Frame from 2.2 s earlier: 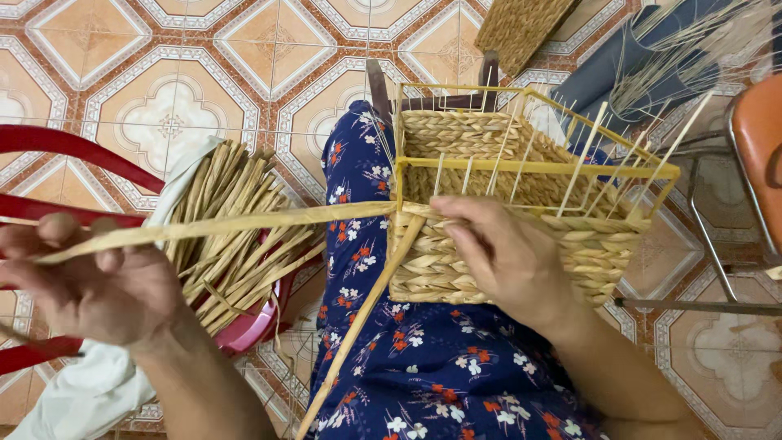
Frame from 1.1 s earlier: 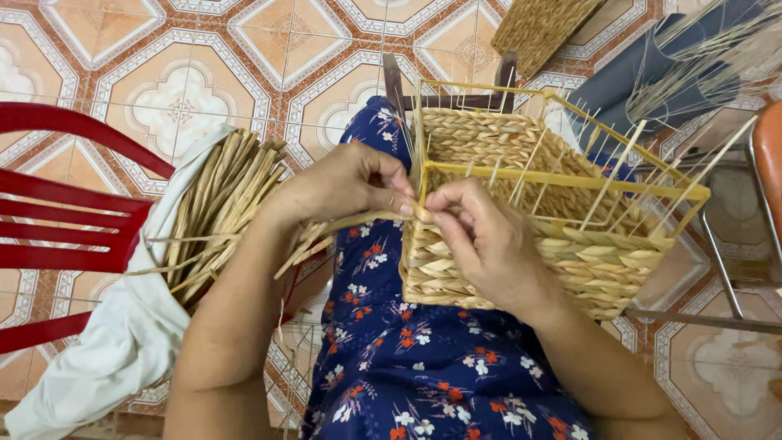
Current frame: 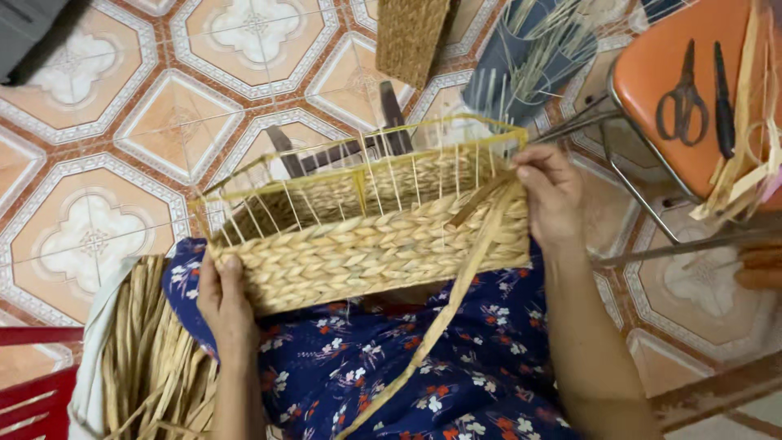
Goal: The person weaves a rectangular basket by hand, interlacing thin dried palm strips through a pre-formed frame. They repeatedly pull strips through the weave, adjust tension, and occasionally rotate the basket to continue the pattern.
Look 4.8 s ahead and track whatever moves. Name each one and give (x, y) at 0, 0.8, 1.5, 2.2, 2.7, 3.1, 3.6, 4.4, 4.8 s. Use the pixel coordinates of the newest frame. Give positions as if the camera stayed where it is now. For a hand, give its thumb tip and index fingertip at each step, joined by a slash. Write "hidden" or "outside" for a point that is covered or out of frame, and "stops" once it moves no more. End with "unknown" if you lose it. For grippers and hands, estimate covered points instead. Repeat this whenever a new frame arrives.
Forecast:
rectangular woven basket with yellow frame: (367, 220) (341, 212) (334, 218) (335, 217) (337, 217) (337, 219) (340, 215) stops
long dried palm strip: (442, 320) (436, 330) (515, 342) (445, 321) (381, 234) (461, 277) (272, 215) (310, 270) (298, 294)
short dried palm strip: (479, 199) (412, 168) hidden hidden hidden hidden (403, 222) (430, 163) (420, 184)
left hand: (231, 257)/(222, 237) (312, 235)/(316, 222) (465, 189)/(459, 178) (458, 220)/(447, 176) (424, 190)/(437, 173) (455, 203)/(454, 192) (362, 209)/(365, 199) (433, 190)/(420, 185) (434, 194)/(432, 184)
right hand: (523, 171)/(527, 158) (471, 174)/(469, 162) (470, 176)/(464, 171) (487, 164)/(480, 155) (453, 179)/(452, 169) (454, 180)/(448, 168) (449, 174)/(451, 169) (446, 179)/(442, 172) (445, 182)/(440, 174)

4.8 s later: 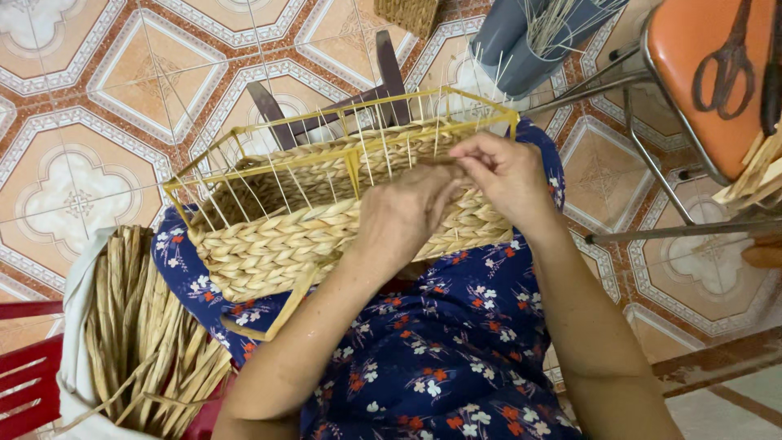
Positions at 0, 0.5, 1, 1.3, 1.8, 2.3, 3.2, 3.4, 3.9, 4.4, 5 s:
rectangular woven basket with yellow frame: (345, 198) (352, 196) (348, 200) (345, 199) (361, 197) (382, 192) (382, 190) (366, 194) (344, 202) stops
long dried palm strip: (299, 291) (329, 267) (303, 236) (387, 190) (362, 297) (402, 270) (394, 278) (376, 288) hidden hidden (443, 190)
short dried palm strip: (434, 161) (412, 184) (423, 182) (429, 181) (439, 179) (447, 171) (450, 174) (437, 179) hidden hidden hidden
long pale dried palm strip: hidden hidden hidden hidden hidden hidden hidden hidden (236, 242) (286, 243) (287, 245)
left hand: (454, 183)/(451, 170) (396, 210)/(380, 185) (387, 203)/(388, 181) (370, 212)/(362, 192) (340, 346)/(343, 315) (144, 305)/(146, 300) outside unknown
right hand: (462, 160)/(457, 151) (457, 162)/(460, 157) (432, 193)/(429, 168) (437, 182)/(434, 169) (507, 155)/(502, 150) (511, 145)/(510, 144) (516, 158)/(513, 157) (501, 164)/(494, 156) (467, 169)/(471, 164) (471, 187)/(476, 183) (457, 155)/(462, 153)

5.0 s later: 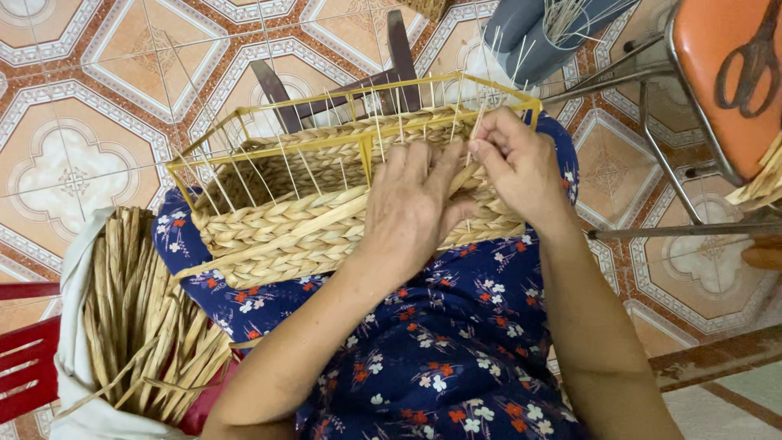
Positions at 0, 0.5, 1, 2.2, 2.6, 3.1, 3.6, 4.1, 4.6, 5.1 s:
long dried palm strip: (462, 178) (419, 170) (335, 129) (282, 235) (282, 242) (282, 251) (393, 200) (297, 287) (288, 267) (297, 291)
long pale dried palm strip: (299, 230) (226, 267) (301, 256) (296, 275) (363, 212) (400, 246) (219, 183) (294, 191) (297, 221) (287, 225)
left hand: (459, 199)/(452, 153) (400, 180)/(400, 173) (447, 167)/(438, 164) (415, 187)/(408, 175) (385, 172)/(399, 154) (440, 174)/(439, 165) (352, 223)/(278, 177) (422, 203)/(409, 186) (437, 194)/(431, 179) (422, 217)/(407, 161)
right hand: (475, 142)/(480, 140) (447, 174)/(448, 150) (466, 156)/(469, 150) (452, 167)/(450, 143) (435, 165)/(441, 161) (457, 156)/(453, 149) (430, 155)/(426, 149) (438, 155)/(436, 142) (437, 158)/(429, 149) (440, 149)/(439, 141)

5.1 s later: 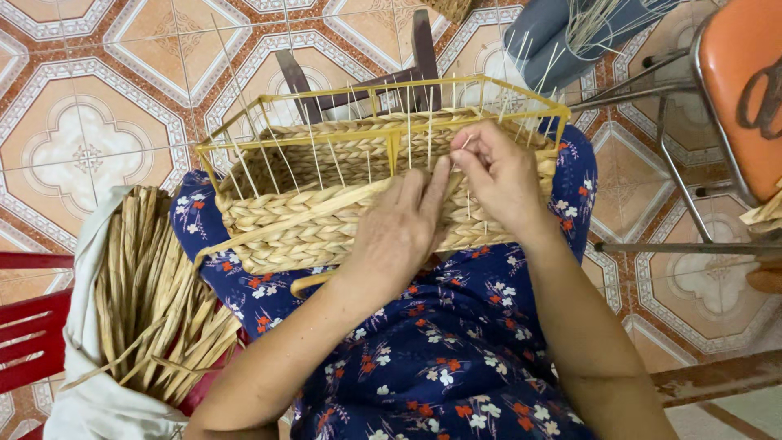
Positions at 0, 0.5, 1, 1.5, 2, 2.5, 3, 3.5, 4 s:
long dried palm strip: (312, 281) (353, 149) (438, 225) (285, 193) (251, 225) (240, 262) (279, 234) (316, 207) (205, 276)
long pale dried palm strip: (305, 215) (341, 202) (283, 229) (372, 236) (267, 320) (356, 266) (440, 299) (338, 260) hidden
left hand: (440, 216)/(431, 159) (350, 174)/(336, 152) (429, 170)/(423, 173) (360, 188)/(351, 186) (407, 207)/(411, 176) (387, 172)/(409, 164) (424, 222)/(430, 202) (321, 215)/(326, 200) (364, 211)/(358, 189)
right hand: (461, 150)/(461, 142) (430, 173)/(433, 161) (452, 159)/(447, 148) (432, 170)/(428, 163) (445, 163)/(441, 150) (423, 167)/(425, 156) (424, 163)/(416, 154) (425, 162)/(424, 157) (409, 190)/(405, 170)

